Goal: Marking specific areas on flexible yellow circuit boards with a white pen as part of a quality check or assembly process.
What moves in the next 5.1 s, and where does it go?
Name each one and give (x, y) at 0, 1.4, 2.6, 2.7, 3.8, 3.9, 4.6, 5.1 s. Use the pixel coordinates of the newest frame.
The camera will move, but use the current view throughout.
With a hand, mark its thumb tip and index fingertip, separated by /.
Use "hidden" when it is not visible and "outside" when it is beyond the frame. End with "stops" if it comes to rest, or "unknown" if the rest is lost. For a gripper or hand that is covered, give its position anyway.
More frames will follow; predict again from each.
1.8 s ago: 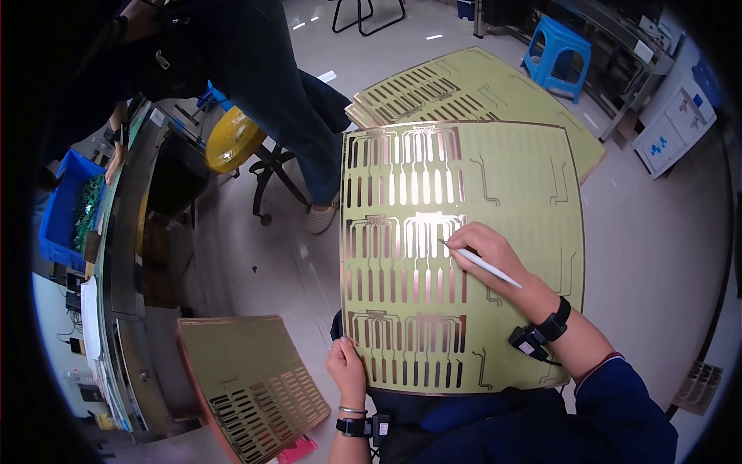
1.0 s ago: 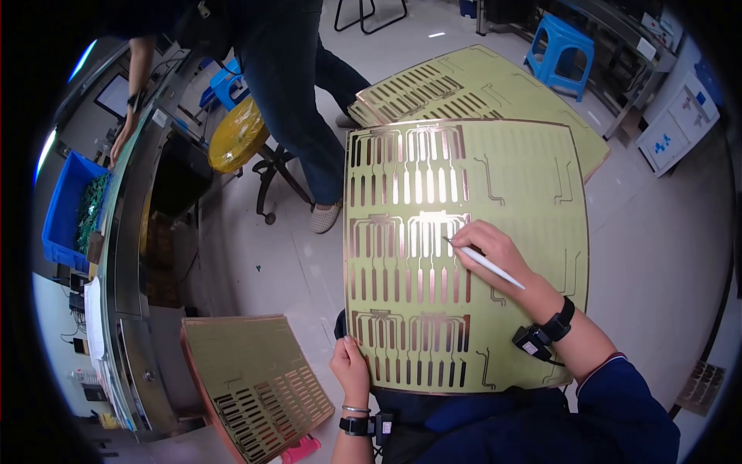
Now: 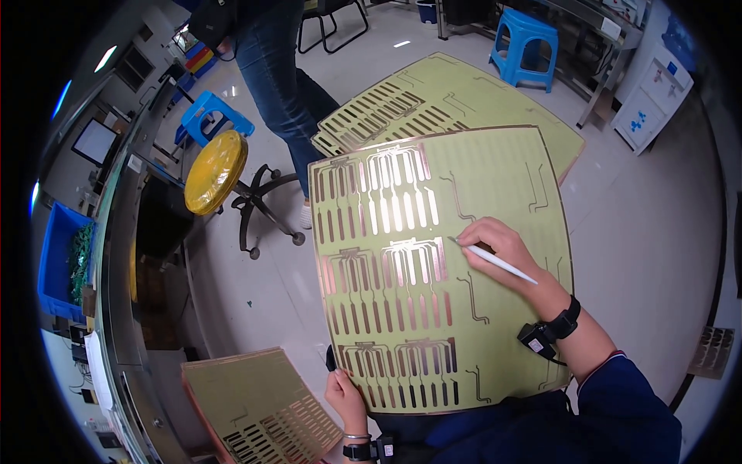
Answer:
yellow-green circuit board with copper traces: (441, 267) (419, 284) (384, 292) (385, 292) (389, 288) (389, 287) (421, 285) (425, 283)
white pen-like knife: (496, 261) (507, 245) (493, 263) (492, 264) (547, 234) (547, 233) (573, 232) (581, 248)
left hand: (337, 370)/(350, 380) (344, 361)/(354, 365) (338, 386)/(348, 389) (338, 386)/(347, 390) (338, 384)/(346, 387) (338, 384)/(347, 388) (336, 393)/(344, 393) (326, 399)/(340, 402)
right hand: (470, 251)/(468, 244) (474, 240)/(477, 239) (464, 245)/(459, 234) (464, 245)/(459, 234) (540, 210)/(527, 196) (541, 208)/(530, 194) (560, 214)/(552, 193) (561, 225)/(544, 214)

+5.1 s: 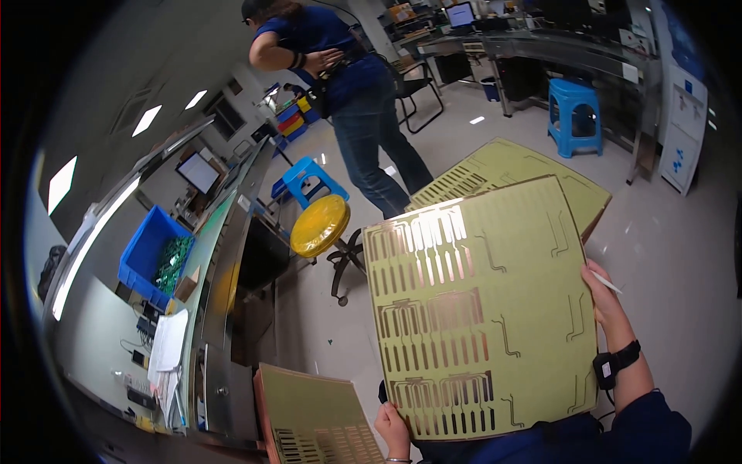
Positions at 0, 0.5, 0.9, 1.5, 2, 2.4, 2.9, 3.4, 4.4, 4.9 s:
yellow-green circuit board with copper traces: (481, 311) (493, 289) (457, 261) (476, 314) stops
white pen-like knife: (603, 281) (612, 265) (575, 325) (640, 307) (546, 330) stops
left hand: (388, 404)/(398, 412) (336, 394)/(358, 382) (383, 373)/(392, 360) (378, 378)/(390, 374) (374, 383)/(387, 379) stops
right hand: (584, 264)/(572, 258) (588, 246)/(576, 241) (557, 301)/(547, 290) (631, 284)/(626, 276) (531, 323)/(523, 313) stops

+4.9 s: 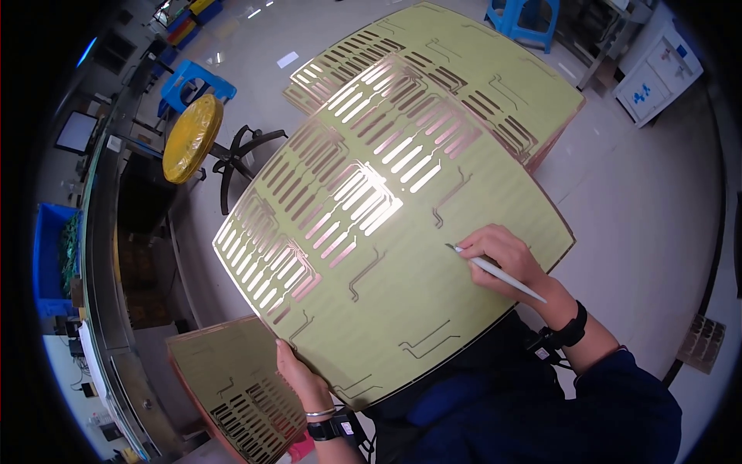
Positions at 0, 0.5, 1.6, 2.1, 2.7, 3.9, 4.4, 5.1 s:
white pen-like knife: (500, 274) (487, 262) (489, 250) (490, 250) (488, 249) (456, 266) (457, 259) (457, 259)
right hand: (477, 259)/(472, 253) (463, 250)/(458, 239) (458, 238)/(460, 233) (456, 239)/(458, 232) (449, 243)/(450, 237) (425, 251)/(427, 247) (422, 247)/(429, 244) (423, 244)/(429, 242)

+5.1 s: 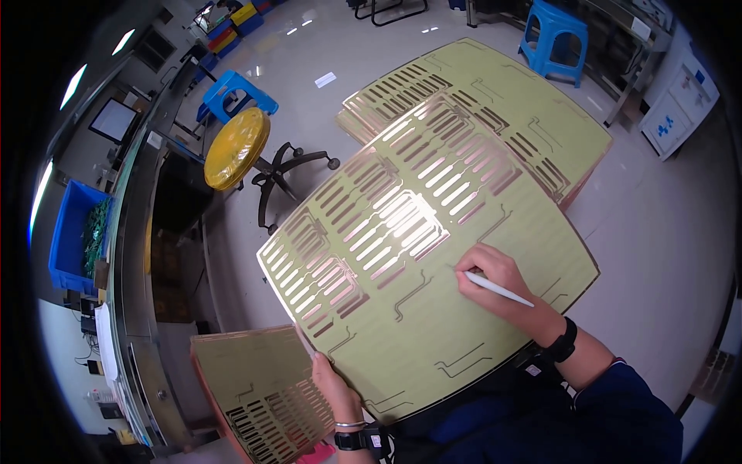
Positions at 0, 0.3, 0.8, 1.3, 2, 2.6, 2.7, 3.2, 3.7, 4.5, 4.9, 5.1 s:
yellow-green circuit board with copper traces: (428, 256) (428, 256) (431, 255) (431, 255) (429, 259) (435, 268) (438, 267) (440, 268) (428, 261) (424, 256) stops
white pen-like knife: (494, 288) (517, 283) (540, 273) (535, 278) (548, 268) (435, 421) (435, 425) (626, 255) (561, 309) (559, 315) (575, 309) (579, 303)
left hand: (316, 354)/(328, 345) (315, 355)/(327, 345) (312, 354)/(324, 344) (313, 354)/(324, 343) (313, 355)/(324, 344) (320, 347)/(334, 339) (319, 350)/(332, 342) (346, 383)/(357, 374) (311, 367)/(325, 359) (307, 366)/(323, 363) (309, 366)/(322, 359) (306, 366)/(318, 358)
right hand: (464, 273)/(470, 271) (484, 268)/(488, 262) (518, 256)/(519, 248) (516, 258)/(517, 250) (522, 252)/(521, 240) (423, 404)/(403, 399) (426, 416)/(401, 412) (613, 237)/(615, 217) (541, 300)/(535, 293) (534, 307)/(532, 301) (548, 301)/(547, 293) (557, 291)/(558, 285)

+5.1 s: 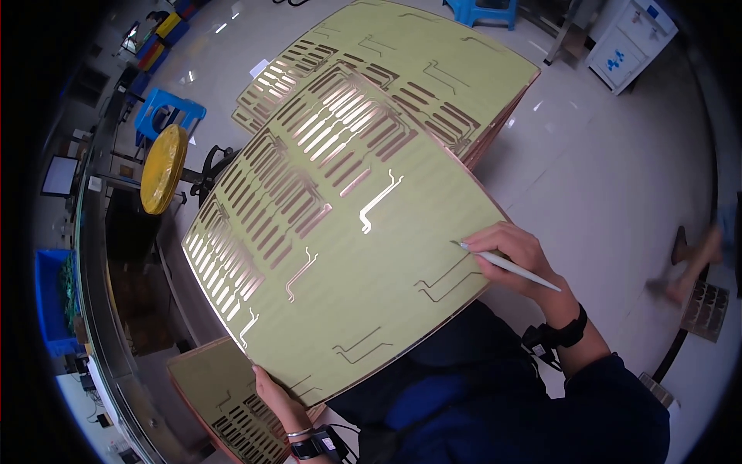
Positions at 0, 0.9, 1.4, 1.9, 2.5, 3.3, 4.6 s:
white pen-like knife: (510, 267) (508, 264) (507, 265) (500, 262) (501, 255) (495, 284) (442, 328)
right hand: (480, 255)/(478, 249) (478, 254)/(478, 250) (477, 254)/(478, 251) (473, 253)/(475, 249) (475, 241)/(474, 233) (456, 280)/(448, 271) (413, 323)/(407, 321)

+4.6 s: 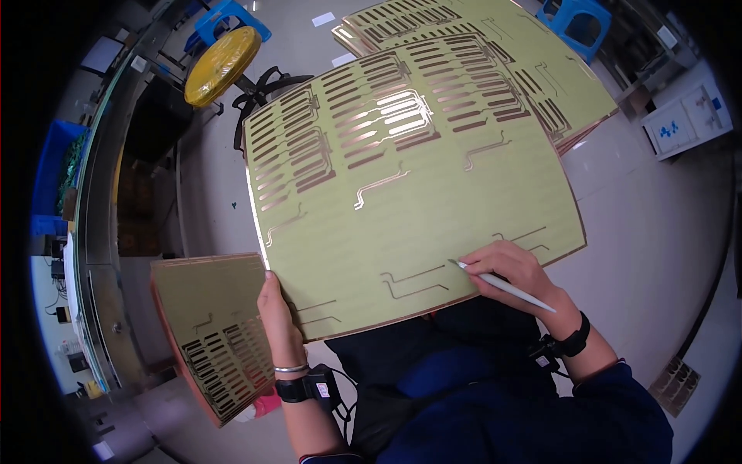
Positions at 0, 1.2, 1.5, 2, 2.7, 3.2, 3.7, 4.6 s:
yellow-green circuit board with copper traces: (412, 186) (412, 182) (407, 187) (403, 146) stops
white pen-like knife: (506, 287) (511, 273) (479, 256) (284, 305) (210, 317) (169, 319) (169, 343) (221, 332)
left hand: (267, 272)/(289, 270) (273, 275)/(293, 271) (276, 286)/(293, 283) (279, 294)/(285, 264) (220, 319)/(228, 303) (174, 320)/(172, 299) (175, 343)/(193, 338) (227, 346)/(242, 341)
right hand: (476, 276)/(475, 271) (476, 265)/(475, 256) (448, 251)/(443, 241) (272, 288)/(236, 289) (173, 302)/(193, 311) (137, 304)/(157, 315) (122, 314)/(134, 323) (99, 367)/(97, 367)

